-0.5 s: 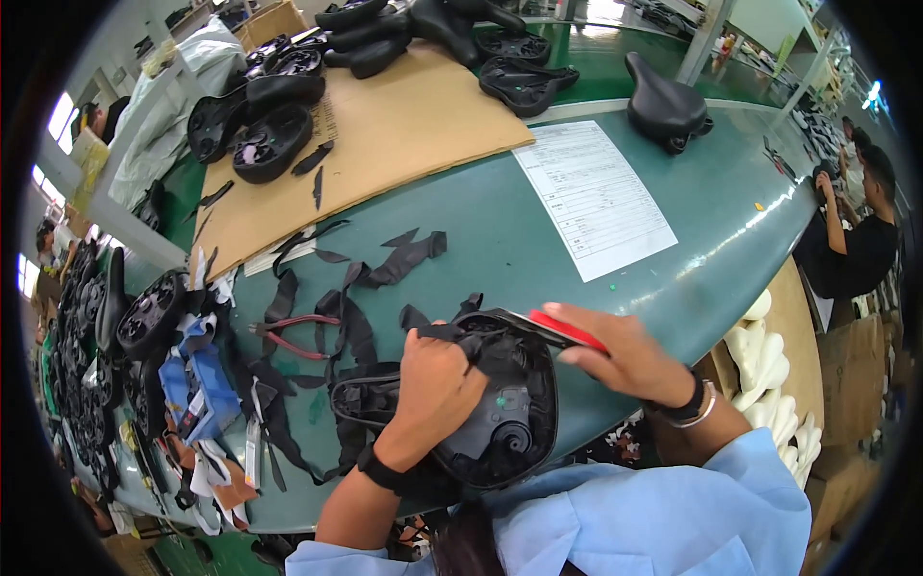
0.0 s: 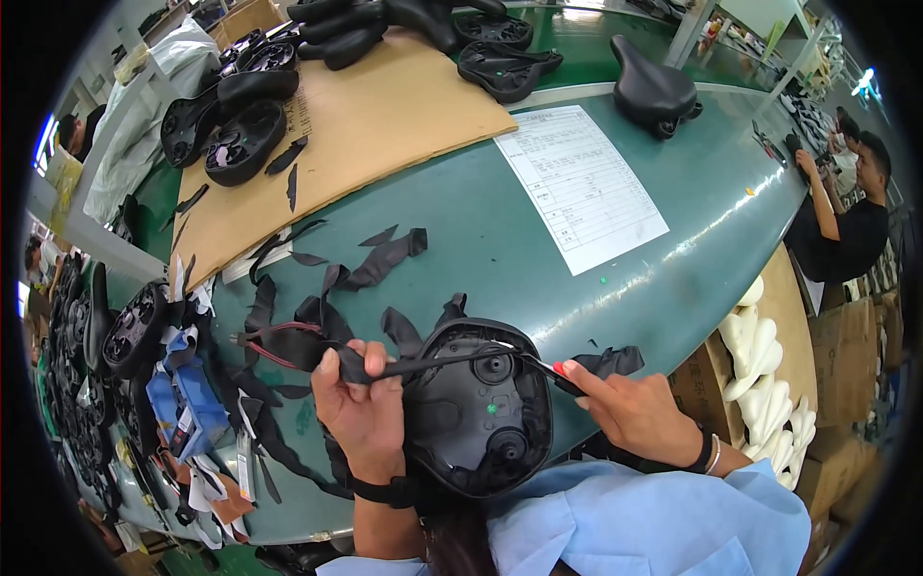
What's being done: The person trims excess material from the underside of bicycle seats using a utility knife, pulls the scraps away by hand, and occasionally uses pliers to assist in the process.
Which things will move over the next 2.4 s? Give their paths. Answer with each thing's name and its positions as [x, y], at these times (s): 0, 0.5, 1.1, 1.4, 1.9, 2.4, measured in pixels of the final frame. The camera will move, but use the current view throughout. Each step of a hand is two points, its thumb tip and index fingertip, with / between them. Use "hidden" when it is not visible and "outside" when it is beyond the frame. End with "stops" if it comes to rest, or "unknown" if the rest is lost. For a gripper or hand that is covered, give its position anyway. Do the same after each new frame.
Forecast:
red utility knife: [562, 376] [532, 346] [520, 328] [577, 356] [505, 336] [578, 318]
black bicycle seat: [473, 408] [454, 399] [505, 426] [500, 422] [500, 420] [501, 399]
long black trim strip: [361, 367] [423, 343] [429, 440] [347, 391] [440, 431] [293, 492]
left hand: [324, 353]/[354, 344] [454, 343]/[434, 347] [461, 446]/[477, 439] [306, 370]/[381, 408] [479, 428]/[482, 422] [200, 498]/[255, 485]
right hand: [583, 404]/[565, 367] [557, 374]/[537, 337] [551, 318]/[504, 328] [614, 375]/[559, 356] [546, 331]/[501, 327] [621, 316]/[574, 304]

